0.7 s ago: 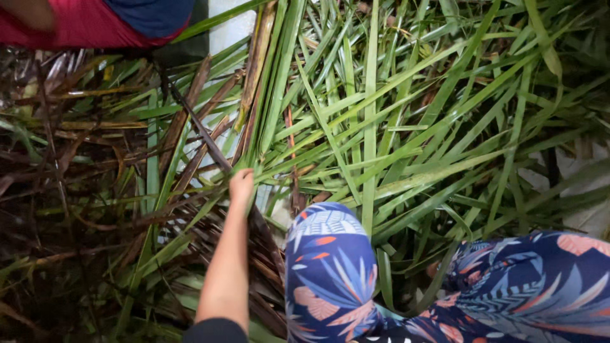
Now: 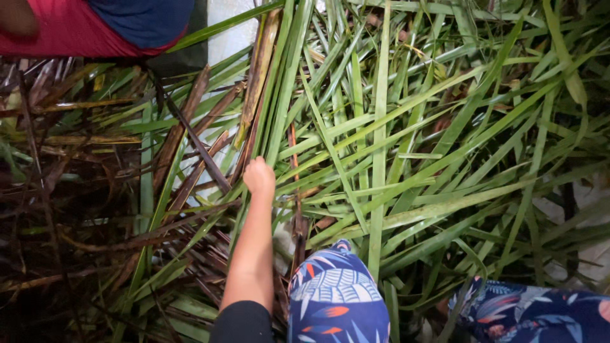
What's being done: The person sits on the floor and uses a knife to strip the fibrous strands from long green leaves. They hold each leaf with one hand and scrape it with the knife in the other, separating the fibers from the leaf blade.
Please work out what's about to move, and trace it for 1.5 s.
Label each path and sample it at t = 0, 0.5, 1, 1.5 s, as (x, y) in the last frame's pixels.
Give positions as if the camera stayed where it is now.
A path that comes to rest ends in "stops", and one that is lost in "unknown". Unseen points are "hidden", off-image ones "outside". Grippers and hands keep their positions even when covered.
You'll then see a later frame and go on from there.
small knife: hidden (564, 135) (522, 162) (508, 163)
bunch of long green leaves: (281, 95) (283, 102) (280, 107) (284, 103)

